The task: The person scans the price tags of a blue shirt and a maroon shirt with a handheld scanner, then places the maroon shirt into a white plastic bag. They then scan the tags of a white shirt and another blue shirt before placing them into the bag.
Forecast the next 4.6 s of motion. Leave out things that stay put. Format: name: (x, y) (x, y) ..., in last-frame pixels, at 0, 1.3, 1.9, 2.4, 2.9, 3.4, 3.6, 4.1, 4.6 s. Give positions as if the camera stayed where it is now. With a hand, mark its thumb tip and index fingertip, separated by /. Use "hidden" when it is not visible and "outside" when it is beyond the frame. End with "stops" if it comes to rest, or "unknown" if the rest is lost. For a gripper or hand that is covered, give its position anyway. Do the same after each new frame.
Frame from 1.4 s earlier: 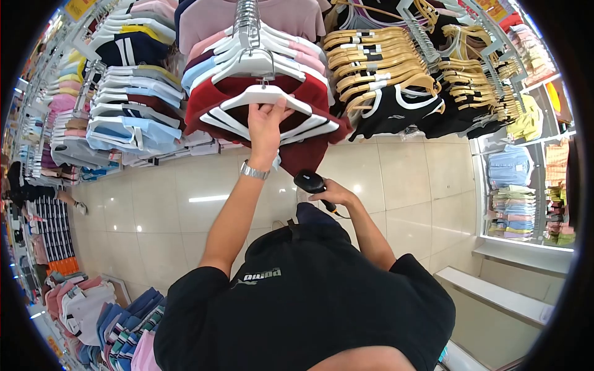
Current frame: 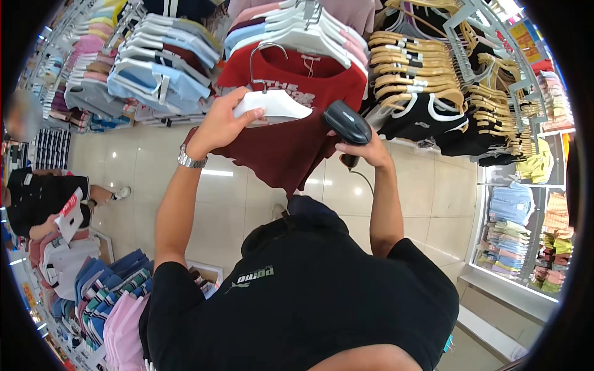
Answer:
black and orange barcode scanner: (347, 125) (364, 84) (353, 81) (350, 83) (349, 85) (361, 90) (361, 90) (257, 116) (224, 129)
maroon shirt with white trim: (274, 151) (290, 86) (281, 86) (276, 89) (276, 90) (287, 86) (285, 87) (291, 77) (291, 77)
white plastic bag with red print: (71, 213) (71, 213) (90, 192) (96, 202) (120, 182) (115, 167) (110, 151) (146, 138) (73, 167)
white plastic hanger: (271, 102) (299, 48) stops
left hand: (262, 111)/(256, 105) (199, 165)/(199, 164) (157, 172)/(150, 177) (149, 186)/(153, 186) (153, 180)/(161, 185) (163, 160)/(170, 167) (171, 147)/(178, 154) (215, 126)/(217, 143) (209, 137)/(212, 146)
right hand: (339, 148)/(335, 121) (350, 99)/(353, 78) (337, 95)/(343, 77) (334, 98)/(341, 80) (332, 100)/(339, 83) (344, 105)/(350, 90) (343, 104)/(348, 89) (260, 143)/(247, 125) (225, 145)/(213, 137)

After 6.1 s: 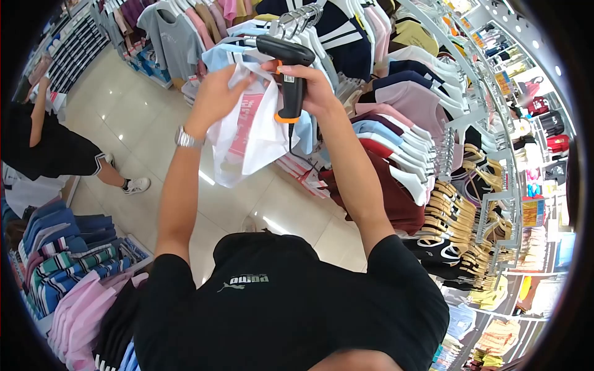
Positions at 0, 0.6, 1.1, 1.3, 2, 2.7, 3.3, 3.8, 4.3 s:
black and orange barcode scanner: (291, 61) (307, 16) (311, 17) (306, 14) (304, 34) (304, 55) (260, 129) (274, 128) (347, 179)
white plastic bag with red print: (246, 125) (249, 73) (251, 78) (249, 77) (264, 78) (243, 76) (242, 83) (245, 78) (236, 90)
left hand: (250, 82)/(243, 71) (272, 16)/(258, 17) (269, 18)/(257, 23) (270, 18)/(258, 23) (260, 35)/(253, 23) (251, 118)/(257, 90) (255, 130)/(254, 97) (252, 117)/(245, 101) (272, 132)/(269, 117)
right hand: (285, 70)/(270, 60) (283, 29)/(290, 22) (285, 27)/(292, 23) (283, 25)/(289, 21) (282, 47)/(292, 42) (291, 66)/(303, 58) (272, 144)/(271, 129) (276, 155)/(277, 127) (328, 203)/(334, 185)

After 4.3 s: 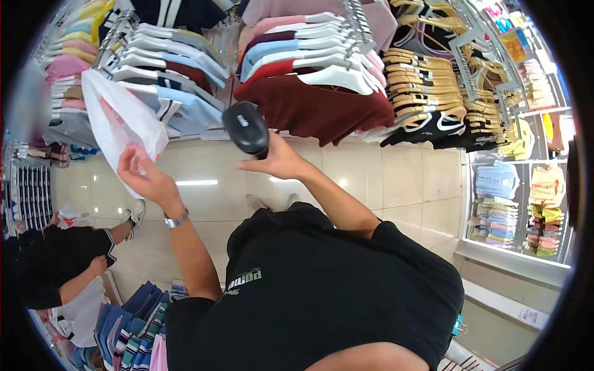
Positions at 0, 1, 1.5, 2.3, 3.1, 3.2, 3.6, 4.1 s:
black and orange barcode scanner: (247, 129) (383, 137) (405, 117) (397, 117) (401, 124) (401, 125) (399, 126) (393, 126)
maroon shirt with white trim: (316, 109) (352, 119) (360, 133) (347, 134) (344, 136) (342, 136) (343, 138) (338, 136)
left hand: (143, 153)/(132, 145) (304, 90)/(294, 72) (305, 100)/(292, 88) (276, 110)/(271, 105) (249, 104)/(247, 100) (243, 108)/(245, 102) (245, 114)/(247, 105) (255, 119)/(256, 111)
right hand: (240, 169)/(242, 142) (376, 152)/(382, 141) (391, 130)/(394, 124) (388, 130)/(387, 121) (391, 142)/(389, 126) (391, 141)/(389, 123) (389, 143)/(387, 123) (384, 141)/(382, 120)

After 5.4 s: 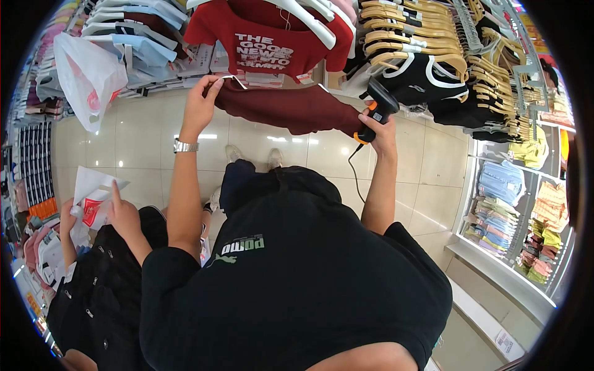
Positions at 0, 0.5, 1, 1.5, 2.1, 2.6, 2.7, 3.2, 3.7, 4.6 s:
black and orange barcode scanner: (381, 102) (336, 105) (343, 76) (358, 52) (368, 33) (339, 93) (318, 103) (312, 103) (305, 104) (319, 98)
maroon shirt with white trim: (290, 109) (264, 130) (237, 117) (236, 97) (263, 112) (238, 137) (238, 136) (234, 137) (229, 144) (244, 124)
left hand: (222, 82)/(223, 83) (230, 84)/(245, 83) (162, 106)/(166, 106) (148, 98)/(151, 98) (210, 107)/(232, 104) (213, 124)/(235, 119) (213, 124)/(235, 118) (201, 138)/(224, 125) (223, 136)/(242, 119) (173, 135)/(191, 119)
right hand: (360, 118)/(368, 103) (333, 130)/(323, 119) (317, 100)/(327, 88) (331, 75)/(341, 68) (342, 51)/(339, 29) (328, 110)/(318, 103) (316, 121)/(301, 118) (322, 117)/(298, 116) (306, 125)/(286, 102) (321, 118)/(300, 86)

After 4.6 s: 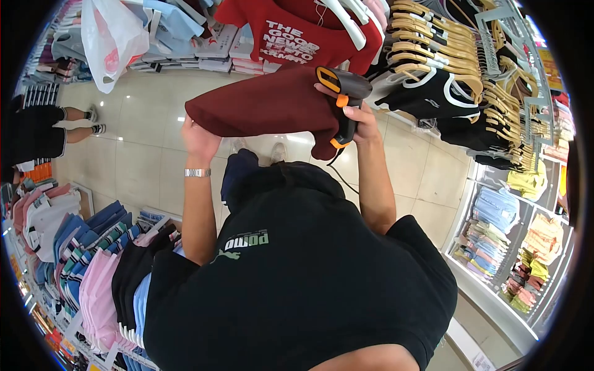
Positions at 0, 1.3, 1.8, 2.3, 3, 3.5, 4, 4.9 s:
black and orange barcode scanner: (347, 93) (366, 96) (373, 89) (407, 73) (330, 105) (252, 88) (281, 85) (356, 69)
maroon shirt with white trim: (267, 107) (281, 108) (283, 115) (283, 93) (251, 118) (264, 127) (298, 140) (305, 99)
left hand: (189, 107)/(210, 94) (222, 113)/(215, 84) (210, 107)/(209, 77) (175, 92)/(174, 58) (235, 103)/(265, 55) (308, 165)/(333, 155) (267, 144)/(279, 133) (256, 76)/(258, 70)
right hand: (347, 111)/(329, 79) (367, 112)/(350, 84) (368, 105)/(359, 87) (399, 86)/(388, 63) (321, 115)/(320, 114) (259, 119)/(248, 115) (277, 114)/(271, 103) (337, 97)/(340, 77)

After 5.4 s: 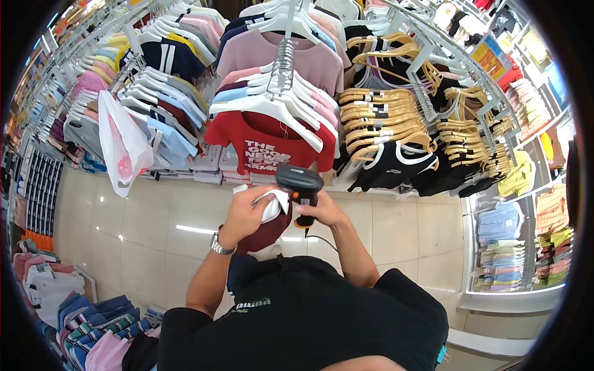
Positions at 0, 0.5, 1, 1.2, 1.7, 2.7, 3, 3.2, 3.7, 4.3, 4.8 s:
black and orange barcode scanner: (302, 184) (314, 160) (325, 147) (308, 158) (335, 125) (295, 132) (295, 137) (271, 147) (293, 188) (343, 121) (282, 141)
maroon shirt with white trim: (269, 225) (284, 217) (269, 202) (263, 206) (274, 187) (269, 204) (256, 204) (260, 210) (253, 204) (254, 183) (253, 189)
left hand: (270, 194)/(276, 190) (262, 228)/(258, 218) (237, 180)/(236, 181) (240, 184)/(235, 178) (203, 177)/(200, 176) (238, 186)/(242, 177) (232, 178)/(238, 167) (262, 194)/(262, 177) (239, 183)/(248, 172) (176, 166)/(179, 164) (208, 153)/(214, 146)
right hand: (294, 210)/(290, 191) (295, 195)/(301, 168) (312, 179)/(314, 158) (305, 191)/(308, 173) (322, 154)/(331, 143) (282, 170)/(288, 141) (281, 170)/(286, 147) (259, 177)/(259, 159) (286, 200)/(285, 193) (328, 145)/(336, 136) (265, 173)/(263, 155)

